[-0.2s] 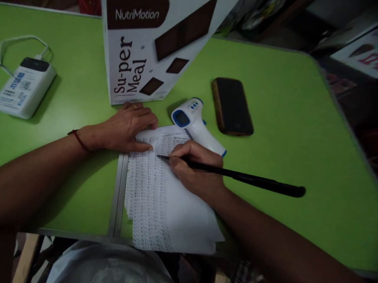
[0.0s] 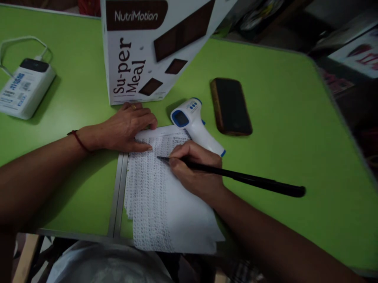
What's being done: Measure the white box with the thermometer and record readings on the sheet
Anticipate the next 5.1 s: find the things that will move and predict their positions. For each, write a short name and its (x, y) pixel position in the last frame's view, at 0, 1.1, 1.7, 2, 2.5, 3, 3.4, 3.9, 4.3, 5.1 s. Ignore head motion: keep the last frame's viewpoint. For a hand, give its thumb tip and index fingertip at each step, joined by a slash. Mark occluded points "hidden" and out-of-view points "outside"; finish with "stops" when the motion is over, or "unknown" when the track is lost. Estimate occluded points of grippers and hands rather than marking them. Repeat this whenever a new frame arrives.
black pen: (232, 175) (242, 186) (157, 189) stops
white and blue infrared thermometer: (196, 126) (196, 126) (196, 126) (188, 121) (213, 103) (286, 139) (228, 127) (220, 119) stops
white NutriMotion Super Meal box: (154, 46) (154, 46) (154, 46) (146, 38) (151, 41) (166, 66) (177, 85) (182, 86) stops
left hand: (149, 147)/(151, 133) (149, 148)/(150, 133) (144, 116)/(157, 83) (134, 92)/(125, 39) (133, 90)/(107, 56) unknown
right hand: (171, 159)/(176, 165) (175, 154)/(173, 158) (161, 159)/(147, 158) (178, 132)/(189, 115) (193, 126)/(208, 105) (240, 166)/(215, 140) (221, 145)/(186, 146) (213, 137)/(181, 143) (219, 139)/(182, 145) (220, 141)/(178, 143)

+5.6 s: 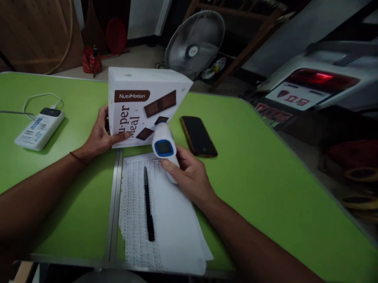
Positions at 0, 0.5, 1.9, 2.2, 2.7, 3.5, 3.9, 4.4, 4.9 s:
black pen: (148, 204) (148, 204) (191, 182) (190, 184) (187, 183) (190, 183) (190, 185) (192, 182) (187, 184)
right hand: (159, 160)/(161, 148) (163, 160)/(171, 149) (159, 172)/(157, 170) (161, 173)/(159, 176) (159, 173)/(158, 177) (160, 174)/(160, 178) (161, 174)/(161, 178) (162, 173)/(161, 178) (159, 175)/(158, 179)

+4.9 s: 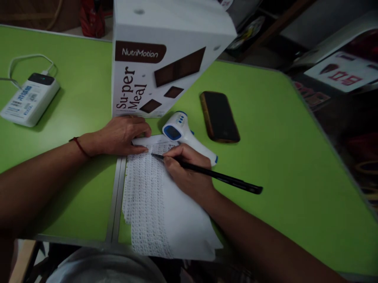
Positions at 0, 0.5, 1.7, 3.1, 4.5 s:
black pen: (207, 171) (209, 172) (209, 174) (210, 175) (212, 177)

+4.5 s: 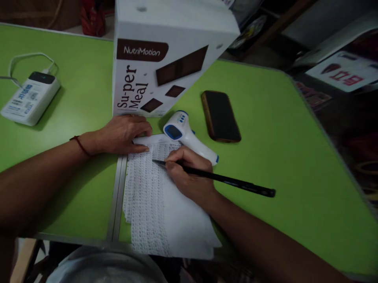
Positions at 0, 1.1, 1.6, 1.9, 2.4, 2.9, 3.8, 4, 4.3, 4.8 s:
black pen: (213, 176) (157, 202) stops
white and blue infrared thermometer: (188, 135) (188, 135) (192, 122) (196, 126) (210, 137) stops
white NutriMotion Super Meal box: (162, 66) (162, 66) (157, 65) (182, 84) (180, 101) stops
left hand: (146, 148)/(146, 139) (136, 105)/(110, 63) (136, 107)/(111, 58) (153, 116)/(135, 84) (151, 134)/(142, 96) stops
right hand: (169, 162)/(171, 169) (167, 159)/(155, 151) (184, 136)/(195, 117) unknown

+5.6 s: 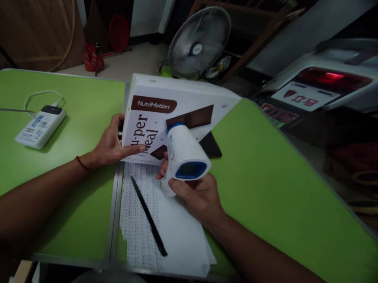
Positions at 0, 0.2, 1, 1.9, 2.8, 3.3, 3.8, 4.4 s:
black pen: (149, 216) (149, 216) (149, 216) (201, 186) (195, 181) (195, 182) stops
white and blue infrared thermometer: (181, 159) (171, 155) (172, 150) (175, 153) stops
white NutriMotion Super Meal box: (168, 122) (152, 101) (140, 99) stops
left hand: (145, 152)/(131, 120) (136, 136)/(120, 107) (127, 129)/(100, 88) (142, 168)/(141, 157) stops
right hand: (166, 178)/(166, 172) (160, 167)/(163, 157) (160, 167)/(165, 156) (168, 165)/(160, 172) (159, 172)/(156, 173) (159, 173)/(156, 174) (159, 173)/(157, 175) (161, 173)/(160, 176)

